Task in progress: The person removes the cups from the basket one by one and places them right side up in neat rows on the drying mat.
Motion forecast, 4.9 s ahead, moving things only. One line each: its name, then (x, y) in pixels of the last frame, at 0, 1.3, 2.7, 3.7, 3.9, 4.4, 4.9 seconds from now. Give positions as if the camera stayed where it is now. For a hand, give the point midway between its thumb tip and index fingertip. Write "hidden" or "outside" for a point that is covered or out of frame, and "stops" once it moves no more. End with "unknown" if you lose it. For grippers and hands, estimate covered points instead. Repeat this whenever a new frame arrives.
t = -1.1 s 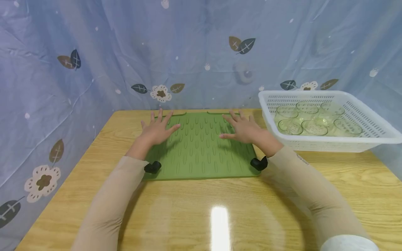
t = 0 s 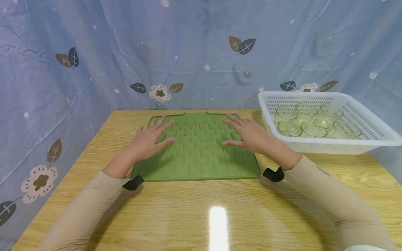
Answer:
right hand: (224, 131) (265, 119) (281, 126) (284, 128) (284, 129) (285, 131) (288, 132)

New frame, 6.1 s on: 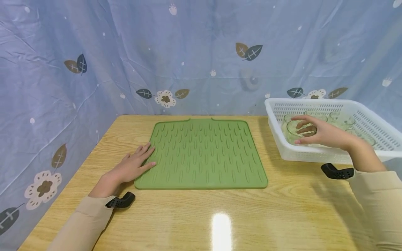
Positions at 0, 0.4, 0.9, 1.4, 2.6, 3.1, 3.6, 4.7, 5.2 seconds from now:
clear green glass cup: (298, 132) (300, 129) (300, 128) (303, 125) (291, 118) (273, 121) (253, 122) (214, 128) (201, 131)
right hand: (296, 129) (299, 125) (300, 125) (303, 121) (288, 111) (269, 114) (248, 117) (210, 122) (196, 124)

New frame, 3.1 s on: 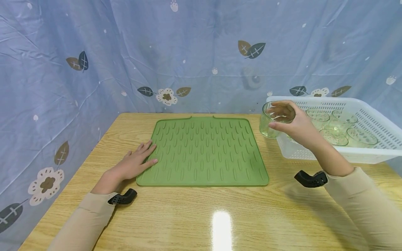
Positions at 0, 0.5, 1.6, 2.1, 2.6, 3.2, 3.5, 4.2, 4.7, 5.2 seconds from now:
clear green glass cup: (275, 119) (255, 121) (216, 127) (202, 129) (192, 130) (182, 131) (180, 133) stops
right hand: (271, 113) (250, 116) (212, 120) (198, 122) (188, 123) (178, 125) (175, 128) stops

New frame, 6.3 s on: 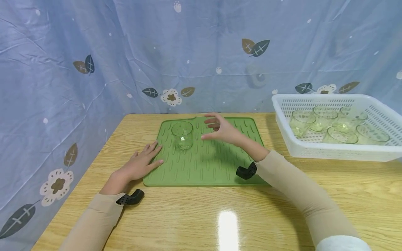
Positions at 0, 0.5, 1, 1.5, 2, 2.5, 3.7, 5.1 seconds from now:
right hand: (203, 126) (225, 127) (250, 123) (274, 117) (304, 119) (323, 125) (339, 133) (335, 136)

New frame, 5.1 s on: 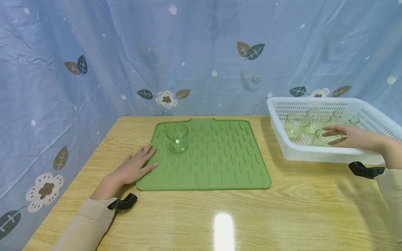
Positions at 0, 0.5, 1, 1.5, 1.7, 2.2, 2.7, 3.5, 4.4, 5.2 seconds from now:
clear green glass cup: (326, 139) (326, 137) (326, 135) (330, 132) (334, 130) (340, 126) (336, 125) (328, 114) (292, 118) (257, 122)
right hand: (328, 137) (328, 136) (329, 133) (330, 127) (333, 123) (335, 118) (331, 118) (326, 104) (288, 107) (253, 113)

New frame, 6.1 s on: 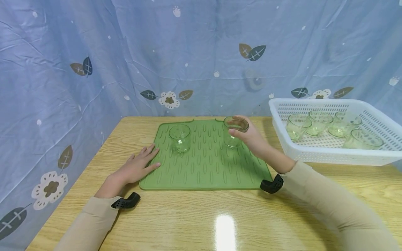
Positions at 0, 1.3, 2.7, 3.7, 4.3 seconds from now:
clear green glass cup: (234, 132) hidden (218, 138) stops

